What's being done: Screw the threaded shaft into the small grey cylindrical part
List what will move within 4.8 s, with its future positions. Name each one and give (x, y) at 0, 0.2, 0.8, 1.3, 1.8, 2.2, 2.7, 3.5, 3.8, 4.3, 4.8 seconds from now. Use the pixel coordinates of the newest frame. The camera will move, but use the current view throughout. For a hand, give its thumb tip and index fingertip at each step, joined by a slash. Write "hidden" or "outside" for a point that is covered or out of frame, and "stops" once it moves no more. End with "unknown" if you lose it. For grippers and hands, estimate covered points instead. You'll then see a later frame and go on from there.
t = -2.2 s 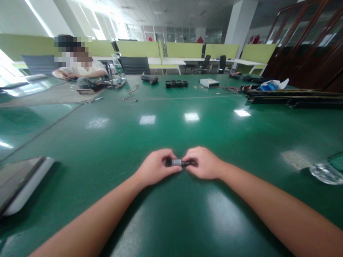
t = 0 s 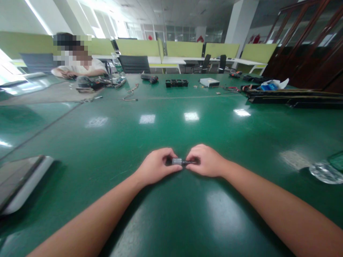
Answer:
right hand: (188, 167)/(188, 164) (188, 167)/(189, 165) (191, 166)/(192, 164) (194, 165)/(195, 164) (198, 163)/(199, 161) (195, 165)/(196, 163) (192, 166)/(183, 154) (186, 167)/(184, 164) (186, 166)/(183, 164) (188, 166)/(185, 165) (189, 167)/(186, 165)

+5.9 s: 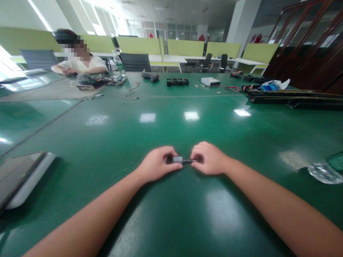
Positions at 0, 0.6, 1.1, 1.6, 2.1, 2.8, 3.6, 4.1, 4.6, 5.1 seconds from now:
right hand: (193, 165)/(194, 163) (200, 162)/(201, 161) (200, 162)/(201, 161) (201, 162)/(201, 161) (191, 164)/(184, 157) (192, 165)/(186, 159) (187, 168)/(184, 163) (187, 166)/(184, 164) (189, 165)/(186, 164) (190, 165)/(187, 164)

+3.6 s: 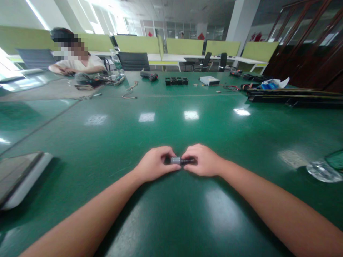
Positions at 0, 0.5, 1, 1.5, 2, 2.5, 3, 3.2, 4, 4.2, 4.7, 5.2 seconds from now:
right hand: (186, 167)/(182, 162) (186, 165)/(183, 163) (187, 164)/(184, 163) (189, 165)/(185, 164) (186, 165)/(185, 163) (187, 165)/(188, 163) (190, 165)/(191, 163) (191, 165)/(192, 163) (194, 163)/(195, 162) (197, 163)/(197, 161) (198, 162)/(198, 161) (192, 166)/(181, 151)

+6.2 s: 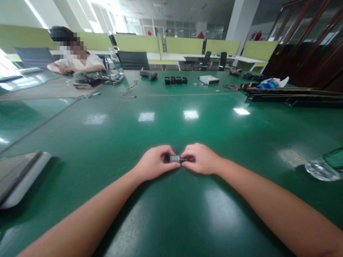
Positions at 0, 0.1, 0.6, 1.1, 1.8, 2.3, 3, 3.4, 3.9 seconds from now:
right hand: (183, 164)/(181, 161) (183, 164)/(181, 162) (183, 163)/(182, 162) (184, 163)/(183, 163) (186, 164)/(185, 163) (192, 164)/(192, 163) (199, 162)/(198, 161) stops

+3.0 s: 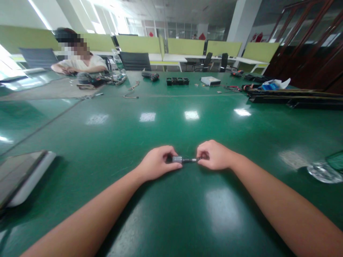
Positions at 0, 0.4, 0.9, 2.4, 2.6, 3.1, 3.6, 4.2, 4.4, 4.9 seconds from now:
right hand: (201, 162)/(200, 162) (201, 162)/(200, 162) (199, 163)/(198, 163) (186, 164)/(184, 162) (187, 165)/(185, 163) (188, 164)/(187, 163) (189, 165)/(188, 162) (189, 165)/(190, 162) (190, 165)/(191, 162) (193, 164)/(194, 162)

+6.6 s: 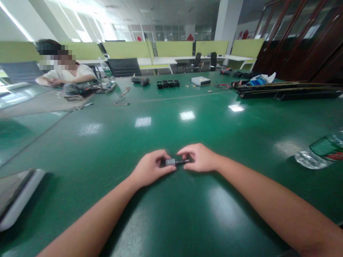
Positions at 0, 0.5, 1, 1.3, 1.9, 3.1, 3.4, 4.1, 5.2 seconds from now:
right hand: (184, 168)/(177, 157) (181, 168)/(178, 160) (179, 166)/(176, 164) (179, 166)/(176, 164) (181, 165)/(177, 164) (183, 166)/(182, 164) (185, 165)/(184, 163) (194, 163)/(192, 160) (185, 166)/(178, 156)

